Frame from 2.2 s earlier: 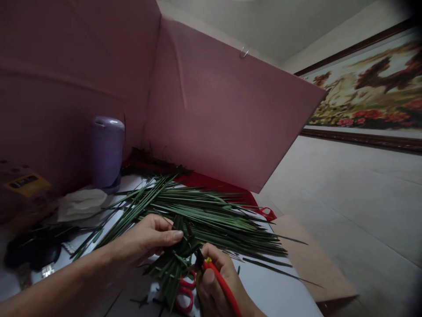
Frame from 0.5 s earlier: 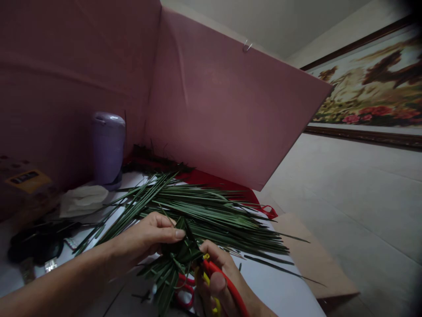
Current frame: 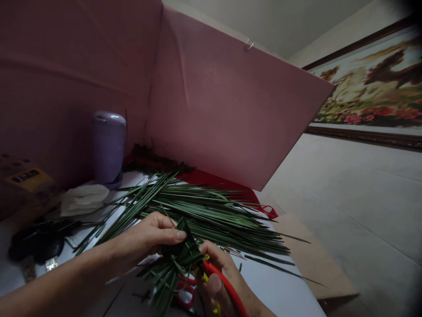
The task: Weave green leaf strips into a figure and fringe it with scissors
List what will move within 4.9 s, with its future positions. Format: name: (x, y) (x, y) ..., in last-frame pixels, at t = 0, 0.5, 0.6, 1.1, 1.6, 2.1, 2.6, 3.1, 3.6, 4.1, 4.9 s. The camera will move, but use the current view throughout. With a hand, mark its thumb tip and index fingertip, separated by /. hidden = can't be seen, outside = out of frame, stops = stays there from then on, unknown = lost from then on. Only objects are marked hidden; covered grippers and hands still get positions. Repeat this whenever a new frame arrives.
woven green leaf figure: (181, 254) (180, 256) (180, 253) (180, 253) (181, 254) (181, 239) (193, 222) (225, 299) hidden hidden (181, 290)
scissors with red and yellow handles: (211, 268) (211, 270) (211, 269) (209, 268) (211, 250) (212, 238) (219, 252) (219, 252) (219, 252) (216, 248) (227, 260)
left hand: (185, 235)/(167, 247) (188, 229)/(178, 240) (186, 221)/(179, 231) (187, 224)/(181, 235) (186, 224)/(181, 236) (180, 214)/(179, 215) (185, 205)/(184, 198) (208, 298)/(215, 259) unknown
right hand: (217, 282)/(198, 270) (205, 283)/(199, 272) (207, 283)/(198, 271) (211, 285)/(201, 270) unknown

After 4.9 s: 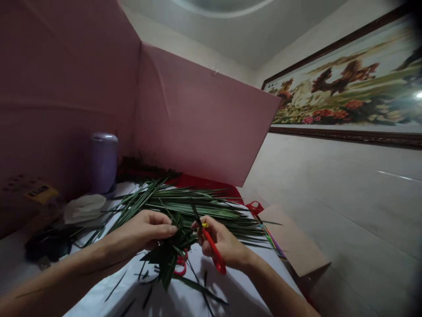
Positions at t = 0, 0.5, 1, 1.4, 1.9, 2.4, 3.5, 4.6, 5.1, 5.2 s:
woven green leaf figure: (173, 247) (171, 233) (169, 235) (168, 234) (167, 234) (168, 235) (163, 237) (167, 234) (164, 236) (164, 237)
scissors with red and yellow handles: (206, 233) (205, 241) (202, 246) (202, 245) (203, 245) (202, 244) (201, 248) (199, 249) stops
left hand: (179, 231)/(169, 237) (176, 218)/(169, 227) (173, 221)/(169, 218) (172, 220)/(168, 215) (173, 219)/(169, 217) stops
right hand: (198, 248)/(196, 229) (198, 247)/(191, 245) (190, 260)/(188, 249) (190, 257)/(186, 249) (201, 246)/(193, 258) (205, 240)/(199, 263) (199, 250)/(185, 260) (198, 248)/(192, 261) (194, 254)/(192, 262) (193, 256)/(193, 262)

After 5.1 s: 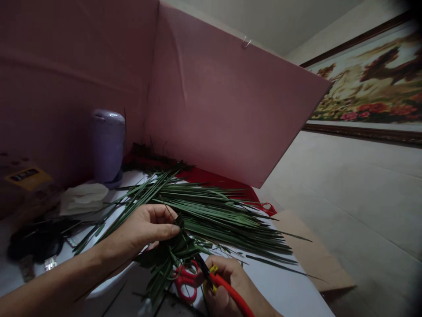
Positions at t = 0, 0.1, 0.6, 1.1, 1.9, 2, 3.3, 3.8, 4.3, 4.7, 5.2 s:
woven green leaf figure: (171, 250) (171, 251) (174, 251) (177, 250) (181, 251) (181, 250) (182, 254) (184, 254) (182, 255) (183, 251) (190, 245)
scissors with red and yellow handles: (216, 278) (216, 279) (217, 278) (217, 279) (216, 281) (216, 281) (217, 284) (220, 279) (222, 249) (219, 235) (231, 233)
right hand: (213, 292)/(207, 291) (212, 293)/(207, 291) (215, 285)/(209, 293) (210, 288)/(202, 297) (215, 290)/(196, 291) (215, 290)/(198, 291) (206, 294)/(198, 294) (215, 285)/(202, 291) (209, 251)/(215, 245) (226, 241)/(223, 219) (221, 240)/(209, 234)

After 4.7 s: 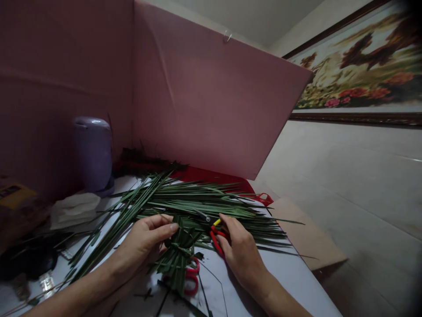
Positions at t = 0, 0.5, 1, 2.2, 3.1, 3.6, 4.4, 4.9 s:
woven green leaf figure: (181, 249) (187, 243) (190, 244) (188, 238) (186, 233) (187, 233) (187, 233) (189, 222)
scissors with red and yellow handles: (216, 230) (224, 226) stops
left hand: (180, 223)/(175, 222) (184, 229)/(177, 221) (184, 230)/(177, 222) (187, 236)/(186, 234) (183, 229)/(178, 228) (185, 230)/(180, 229) (184, 232)/(179, 228) (174, 213)/(181, 214)
right hand: (223, 235)/(219, 214) (216, 234)/(205, 230) (215, 225)/(207, 236) (196, 227)/(201, 241) (207, 220)/(198, 233) (198, 234)/(200, 241) (198, 230)/(200, 238) (200, 230)/(203, 234)

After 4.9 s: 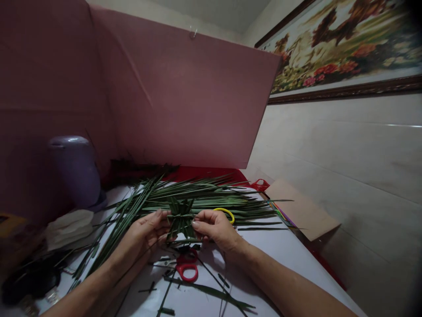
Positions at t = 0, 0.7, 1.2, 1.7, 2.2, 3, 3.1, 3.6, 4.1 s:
left hand: (166, 214)/(173, 213) (170, 222)/(170, 216) (168, 224)/(171, 215) (163, 224)/(166, 218) (163, 226)/(166, 217) (168, 229)/(173, 216) (168, 236)/(173, 217) (171, 227)/(174, 220) (170, 221)/(170, 227)
right hand: (192, 224)/(195, 227) (190, 226)/(193, 226) (189, 229)/(189, 226) (189, 230)/(189, 229) (190, 229)/(190, 229) (193, 222)/(194, 220) (193, 221)/(193, 219) (190, 226)/(191, 222) (189, 223)/(191, 231)

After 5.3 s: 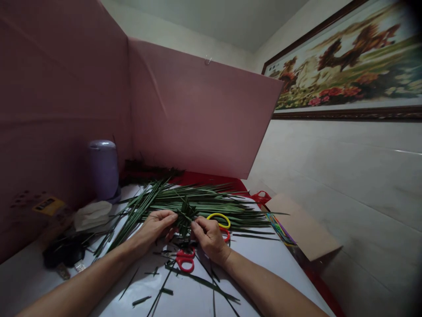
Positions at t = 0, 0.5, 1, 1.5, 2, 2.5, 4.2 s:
right hand: (193, 224)/(195, 237) (196, 218)/(196, 236) (197, 218)/(195, 235) (198, 217)/(194, 232) (196, 216)/(194, 233) (198, 215)/(196, 231) (210, 208)/(196, 218)

